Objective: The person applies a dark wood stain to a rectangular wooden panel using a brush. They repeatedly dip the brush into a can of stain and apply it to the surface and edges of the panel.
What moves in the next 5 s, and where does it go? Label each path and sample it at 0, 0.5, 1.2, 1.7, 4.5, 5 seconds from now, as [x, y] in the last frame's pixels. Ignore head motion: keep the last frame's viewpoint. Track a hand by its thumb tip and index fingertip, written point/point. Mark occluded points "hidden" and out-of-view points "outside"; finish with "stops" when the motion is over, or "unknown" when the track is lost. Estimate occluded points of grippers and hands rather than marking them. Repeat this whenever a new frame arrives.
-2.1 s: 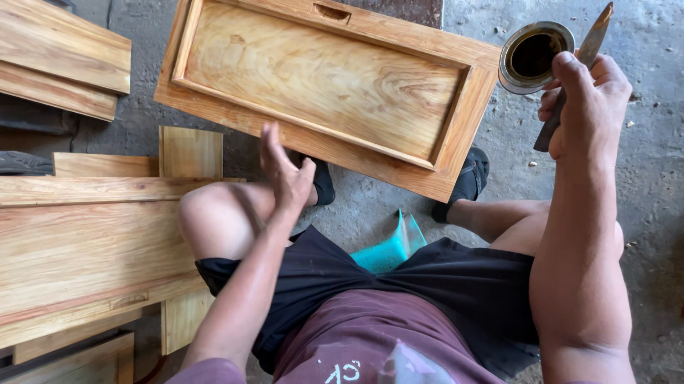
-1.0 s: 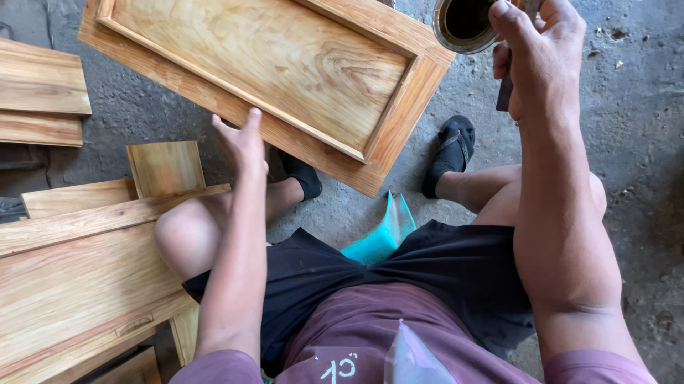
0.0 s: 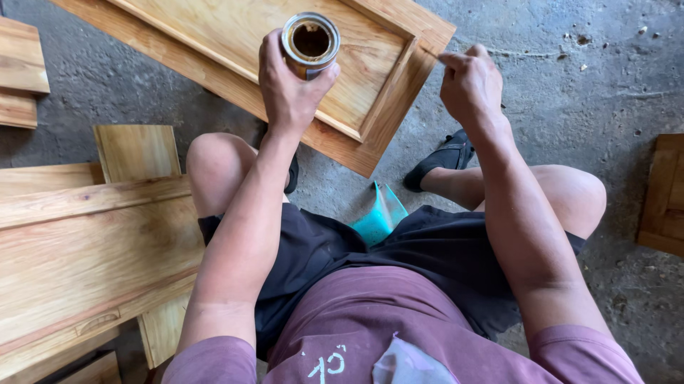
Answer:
knife-like stain applicator: [440, 59] [441, 52] [410, 104] [419, 99] [380, 118] [368, 136]
right hand: [452, 65]/[442, 58] [447, 74]/[436, 65] [428, 105]/[418, 99] [425, 120]/[413, 110] [389, 106]/[378, 108] [386, 123]/[375, 123]

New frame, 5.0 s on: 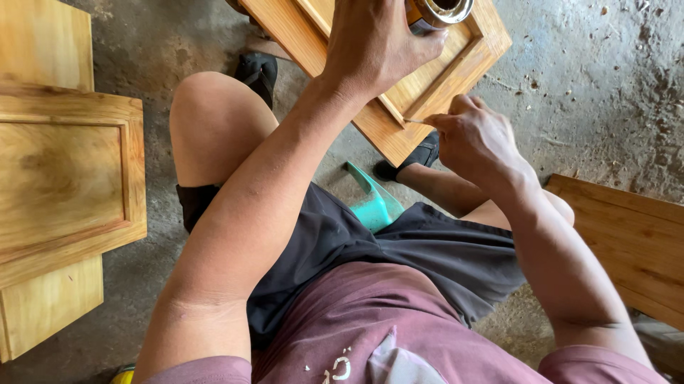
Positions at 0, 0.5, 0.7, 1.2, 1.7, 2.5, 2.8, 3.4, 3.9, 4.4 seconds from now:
framed wooden cabinet door panel: [417, 75] [417, 75] [417, 75] [417, 75] [417, 75] outside outside outside outside outside
small open can of wood stain: hidden outside outside [454, 9] [440, 43] [529, 23] [548, 19] [620, 18] [431, 102] [376, 98]
knife-like stain applicator: [423, 122] [469, 81] [493, 56] [513, 17] [478, 59] [558, 48] [571, 51] [631, 60] [465, 81] [472, 80]
right hand: [454, 112]/[433, 109] [481, 90]/[461, 87] [494, 78]/[476, 67] [492, 16]/[477, 22] [468, 37]/[449, 53] [566, 14]/[530, 31] [591, 14]/[549, 34] [666, 14]/[616, 30] [460, 96]/[448, 85] [468, 105]/[449, 86]

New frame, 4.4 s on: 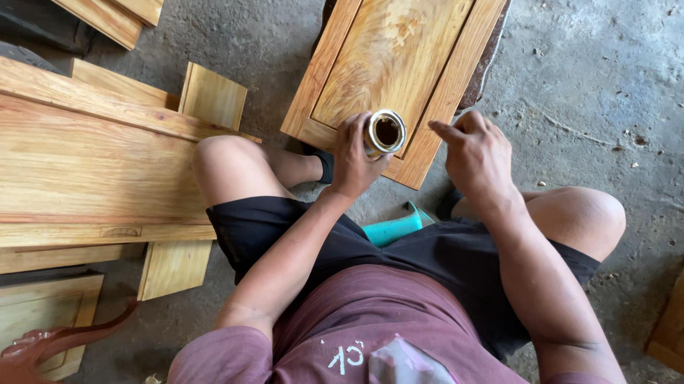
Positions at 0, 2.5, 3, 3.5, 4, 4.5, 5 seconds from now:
small open can of wood stain: [384, 133] hidden hidden hidden [340, 32] [353, 40] [358, 44]
knife-like stain applicator: [454, 121] [391, 115] [366, 107] [360, 92] [440, 47] [434, 62] [416, 87]
right hand: [455, 140]/[436, 125] [402, 130]/[391, 121] [380, 116]/[371, 110] [363, 105]/[350, 98] [457, 59]/[448, 49] [443, 73]/[433, 68] [443, 75]/[430, 75]

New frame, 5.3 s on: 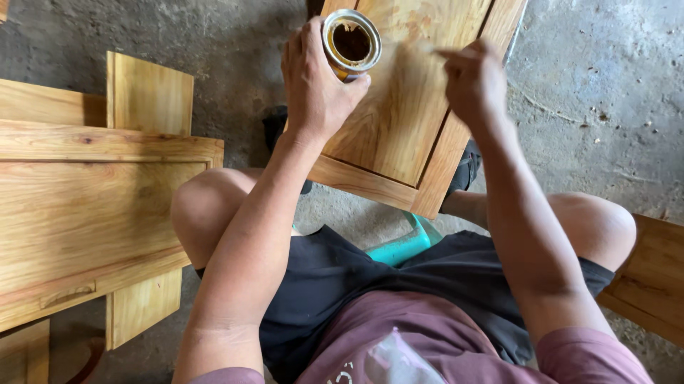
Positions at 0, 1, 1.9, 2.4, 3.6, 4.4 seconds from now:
small open can of wood stain: [351, 44] [377, 65] [353, 52] stops
knife-like stain applicator: [438, 52] [446, 62] [429, 25] [415, 11] [410, 36] [427, 6]
left hand: [363, 72]/[329, 19] [375, 92]/[362, 34] [365, 79]/[333, 33] [363, 80]/[334, 28] [361, 83]/[334, 31] [357, 80]/[331, 32]
right hand: [449, 57]/[432, 54] [469, 85]/[448, 76] [452, 36]/[444, 32] [443, 26]/[427, 24] [441, 31]/[428, 24] [432, 20]/[417, 14]

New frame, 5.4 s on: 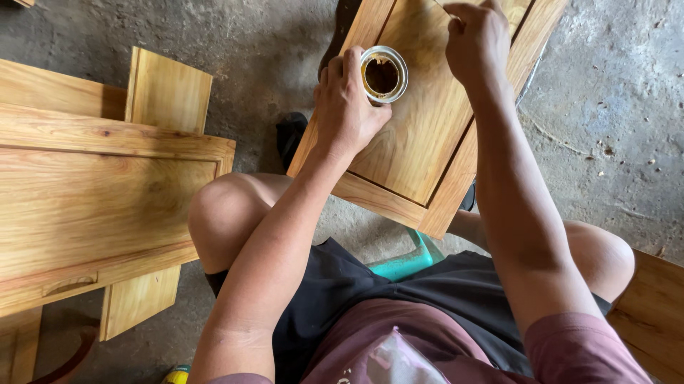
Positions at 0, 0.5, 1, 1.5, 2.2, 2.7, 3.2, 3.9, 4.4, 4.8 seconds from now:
small open can of wood stain: [382, 75] [384, 77] [385, 75] [385, 76] [386, 77] [386, 79] [388, 75] [369, 100] stops
knife-like stain applicator: [445, 9] [455, 11] [465, 13] [476, 15] [484, 22] [473, 25] [538, 174] [445, 150] [419, 170] [418, 182]
left hand: [383, 102]/[363, 53] [388, 103]/[366, 52] [384, 106]/[365, 51] [388, 101]/[369, 50] [387, 103]/[369, 49] [386, 103]/[370, 53] [401, 101]/[377, 52] [378, 124]/[354, 82] [378, 119]/[352, 73] [377, 118]/[353, 71]
right hand: [457, 26]/[450, 12] [450, 19]/[442, 4] outside [486, 40]/[484, 25] [489, 40]/[480, 26] [481, 53]/[472, 31] [545, 191]/[544, 180] [455, 174]/[448, 159] [449, 174]/[435, 163] [443, 195]/[427, 179]

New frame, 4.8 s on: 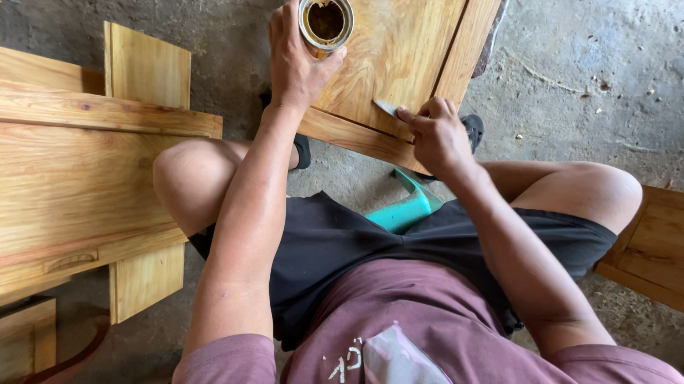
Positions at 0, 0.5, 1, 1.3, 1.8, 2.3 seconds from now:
small open can of wood stain: [326, 23] [324, 30] [366, 43] [402, 69] [280, 35] [299, 146]
knife-like stain applicator: [393, 111] [413, 117] [455, 90] [422, 72] [478, 83] [414, 124]
left hand: [340, 49]/outside [340, 44]/[302, 1] [373, 61]/[351, 5] [397, 89]/[399, 30] [311, 41]/[259, 11] [317, 147]/[281, 126]
right hand: [421, 120]/[401, 107] [440, 131]/[424, 120] [479, 107]/[459, 100] [451, 77]/[439, 73] [511, 105]/[496, 99] [431, 129]/[434, 124]

